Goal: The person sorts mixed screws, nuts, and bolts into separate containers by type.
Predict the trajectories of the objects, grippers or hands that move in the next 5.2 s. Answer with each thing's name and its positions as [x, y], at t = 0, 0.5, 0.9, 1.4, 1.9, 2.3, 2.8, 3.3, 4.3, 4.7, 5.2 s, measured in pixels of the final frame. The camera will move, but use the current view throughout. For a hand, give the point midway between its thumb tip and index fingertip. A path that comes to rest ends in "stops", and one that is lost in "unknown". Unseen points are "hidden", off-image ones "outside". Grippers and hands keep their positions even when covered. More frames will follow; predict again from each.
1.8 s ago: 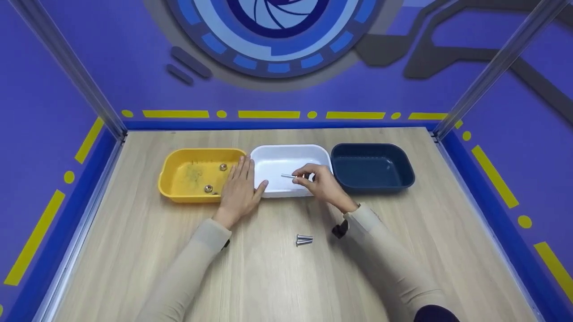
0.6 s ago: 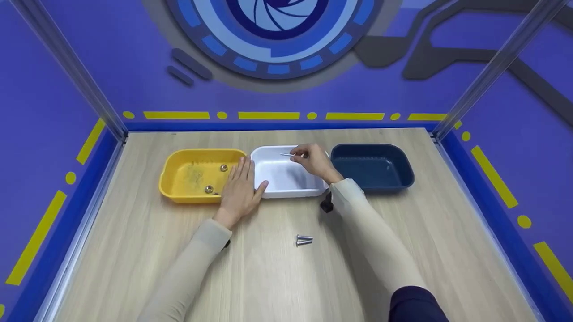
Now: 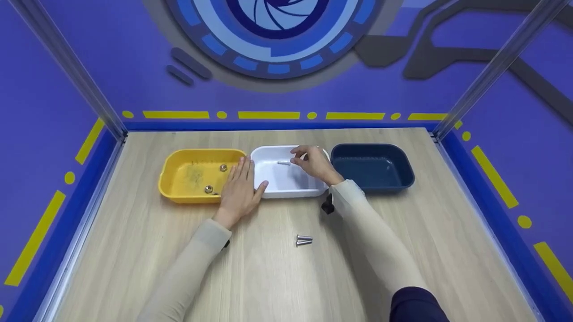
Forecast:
right hand: [295, 160] [294, 160] [294, 167] [298, 182] [308, 207] [312, 221] [313, 234] [310, 241] [312, 238] stops

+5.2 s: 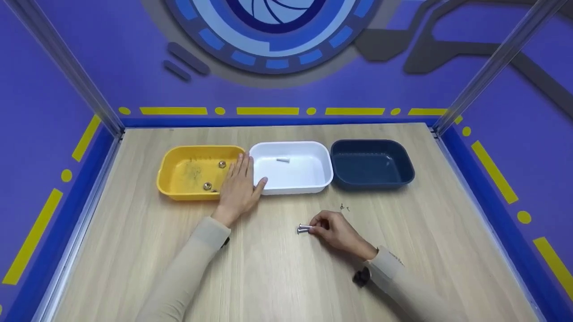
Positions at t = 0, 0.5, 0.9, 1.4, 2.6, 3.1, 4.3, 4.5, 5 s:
silver bolt: [306, 226] [307, 224] [306, 215] [304, 199] [294, 169] [290, 159] [281, 163] stops
right hand: [313, 231] [313, 230] [314, 218] [312, 203] [301, 174] [299, 164] [301, 166] [302, 170] [301, 184]

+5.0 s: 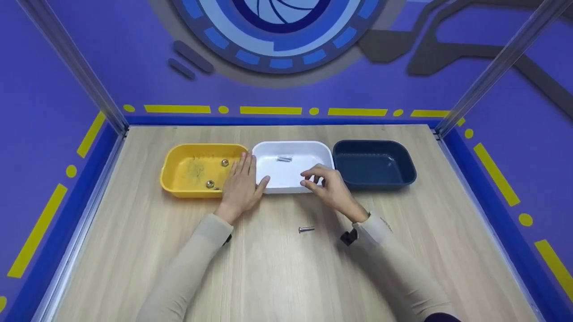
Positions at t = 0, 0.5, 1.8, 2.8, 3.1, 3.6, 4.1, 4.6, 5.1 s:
silver bolt: [306, 229] [306, 229] [304, 229] [305, 230] [304, 228] [300, 224] [301, 209] [298, 200] [297, 192]
right hand: [304, 183] [305, 198] [309, 231] [309, 232] [308, 231] [305, 228] [305, 214] [303, 205] [302, 197]

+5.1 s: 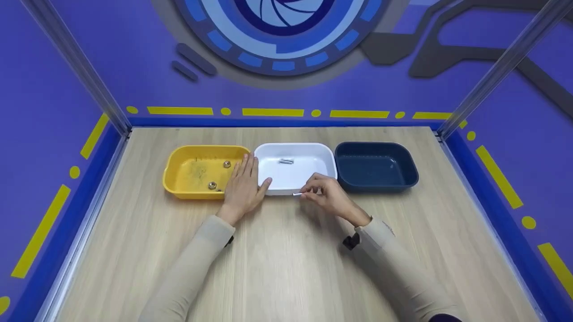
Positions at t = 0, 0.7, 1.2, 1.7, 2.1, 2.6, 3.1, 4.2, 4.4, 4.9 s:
silver bolt: [299, 194] [297, 178] [296, 168] [292, 162] [292, 161] [293, 175] stops
right hand: [304, 199] [302, 182] [300, 173] [297, 166] [297, 166] [297, 165] [302, 162] [363, 157] [370, 159] [389, 164]

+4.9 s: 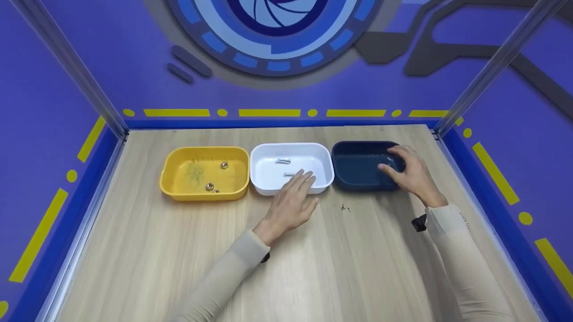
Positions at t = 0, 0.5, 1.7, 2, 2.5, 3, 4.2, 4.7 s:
tiny dark screw: [343, 207] [343, 207] [343, 207] [343, 207] [344, 208] [346, 209] [360, 209] [369, 195]
left hand: [318, 191] [343, 204] [346, 209] [346, 209] [348, 209] [348, 212] [362, 211] [371, 198]
right hand: [385, 162] [395, 168] [404, 167] stops

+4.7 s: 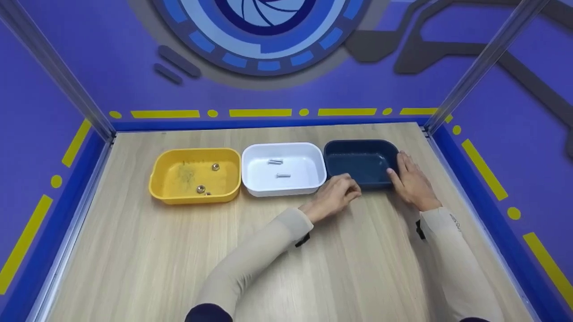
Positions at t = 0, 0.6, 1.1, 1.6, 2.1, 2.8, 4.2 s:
tiny dark screw: [361, 194] [365, 168] [357, 150] [353, 148] [355, 150] hidden [342, 168]
left hand: [363, 197] [367, 170] [360, 153] [355, 151] [357, 152] [357, 157] [355, 198]

